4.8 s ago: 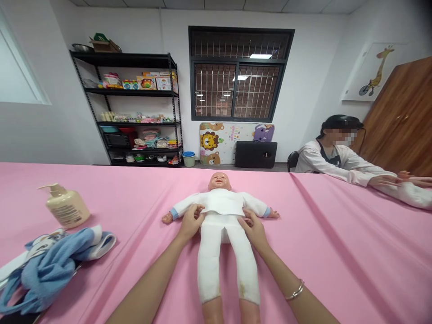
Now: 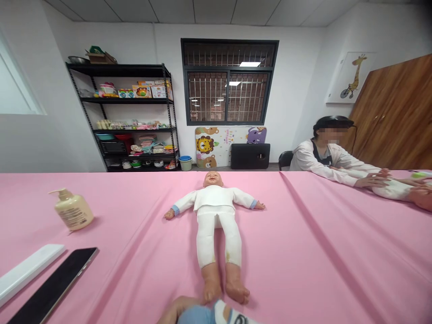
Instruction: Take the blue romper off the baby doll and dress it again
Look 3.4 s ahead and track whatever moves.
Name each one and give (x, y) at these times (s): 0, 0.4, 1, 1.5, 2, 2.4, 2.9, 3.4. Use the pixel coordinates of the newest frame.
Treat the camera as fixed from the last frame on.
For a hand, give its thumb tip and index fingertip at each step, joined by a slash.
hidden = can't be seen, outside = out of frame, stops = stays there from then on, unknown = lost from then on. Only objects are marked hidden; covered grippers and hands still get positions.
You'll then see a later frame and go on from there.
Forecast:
baby doll in white top: (216, 214) (216, 214) (215, 211) (216, 209) (219, 204) stops
blue romper with elephant bib: hidden (215, 291) (219, 287) (220, 270) (224, 257) (223, 255) (220, 248) (216, 238)

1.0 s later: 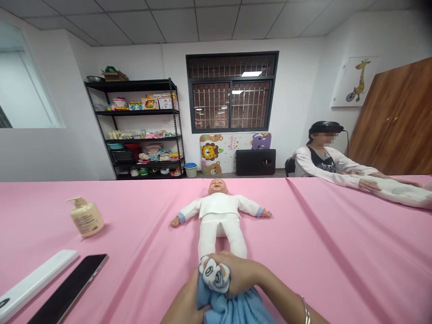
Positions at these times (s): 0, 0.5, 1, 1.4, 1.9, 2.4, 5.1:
baby doll in white top: (220, 219) (221, 216) (224, 212) stops
blue romper with elephant bib: (226, 299) (228, 278) (229, 264) (227, 261) (225, 256) (221, 245) (228, 255)
left hand: (212, 308)/(211, 264) (210, 240)/(213, 239) (211, 228)/(210, 220) (209, 226)/(212, 227) (213, 217)/(214, 214) (213, 215)/(218, 217) (234, 232)/(240, 231)
right hand: (226, 298)/(202, 267) (230, 265)/(223, 250) (222, 243)/(216, 231) (220, 228)/(215, 220) (218, 233)/(214, 224) (227, 224)/(224, 222) unknown

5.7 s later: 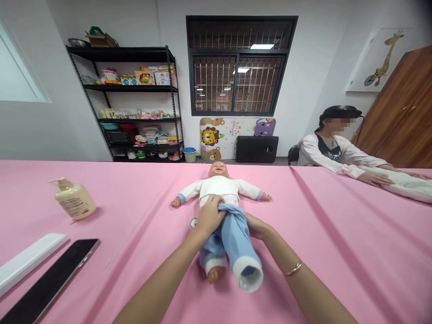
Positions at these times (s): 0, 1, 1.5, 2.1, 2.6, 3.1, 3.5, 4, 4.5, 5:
baby doll in white top: (220, 201) (220, 200) (219, 201) (223, 202) (222, 204) (217, 206) (218, 206) (220, 202) (221, 212) (222, 213)
blue romper with elephant bib: (228, 237) (234, 231) (225, 232) (225, 224) (224, 224) (218, 224) (218, 224) (220, 217) (221, 230) (223, 231)
left hand: (222, 209)/(226, 204) (227, 224)/(237, 202) (218, 209)/(222, 200) (210, 204)/(214, 193) (208, 198)/(209, 195) (208, 201)/(205, 194) (203, 201)/(201, 202) (203, 198)/(208, 199) (203, 207)/(197, 208) (197, 197)/(195, 195)
right hand: (232, 213)/(221, 217) (239, 206)/(233, 207) unknown

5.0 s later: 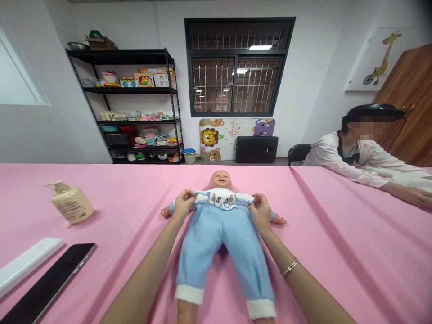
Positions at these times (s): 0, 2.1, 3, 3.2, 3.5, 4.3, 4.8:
blue romper with elephant bib: (223, 234) (223, 244) (223, 238) (224, 238) (222, 238) (227, 237) (226, 237)
left hand: (195, 199)/(194, 197) (204, 211)/(201, 199) (205, 210)/(209, 209) (206, 215)/(209, 213) (205, 215)/(205, 211) (175, 204)/(174, 196) (200, 215)/(202, 214)
right hand: (251, 204)/(253, 198) (188, 182)/(186, 172) (202, 204)/(197, 194) (203, 194)/(199, 188) (202, 184)/(202, 183) (241, 191)/(241, 189) (245, 210)/(244, 210)

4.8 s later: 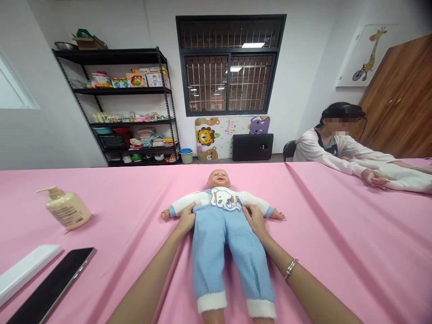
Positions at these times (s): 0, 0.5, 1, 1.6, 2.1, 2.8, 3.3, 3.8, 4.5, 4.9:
left hand: (199, 214)/(200, 213) (195, 213)/(200, 210) (203, 221)/(209, 212) (203, 217)/(208, 214) (190, 222)/(196, 225) (197, 205)/(201, 198) (235, 206)/(240, 204) (241, 204)/(243, 191) (241, 207)/(248, 197) (238, 209)/(236, 201)
right hand: (242, 207)/(241, 207) (250, 206)/(254, 206) (249, 224)/(245, 222) (246, 213)/(244, 210) (245, 212)/(243, 211) (248, 207)/(250, 206) (254, 201)/(253, 209) unknown

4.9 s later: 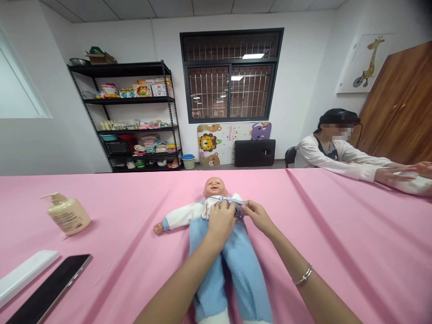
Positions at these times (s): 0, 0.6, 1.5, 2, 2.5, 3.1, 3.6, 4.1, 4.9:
left hand: (236, 217)/(234, 208) (244, 223)/(245, 210) (222, 201)/(220, 205) (205, 209)/(202, 219) (198, 221)/(194, 231) (189, 214)/(191, 217) (192, 215)/(194, 222) (196, 217)/(197, 223) (203, 214)/(205, 214)
right hand: (241, 206)/(240, 209) (246, 202)/(244, 203) (239, 211)/(239, 199) (250, 213)/(242, 204) (248, 220)/(253, 229) outside unknown

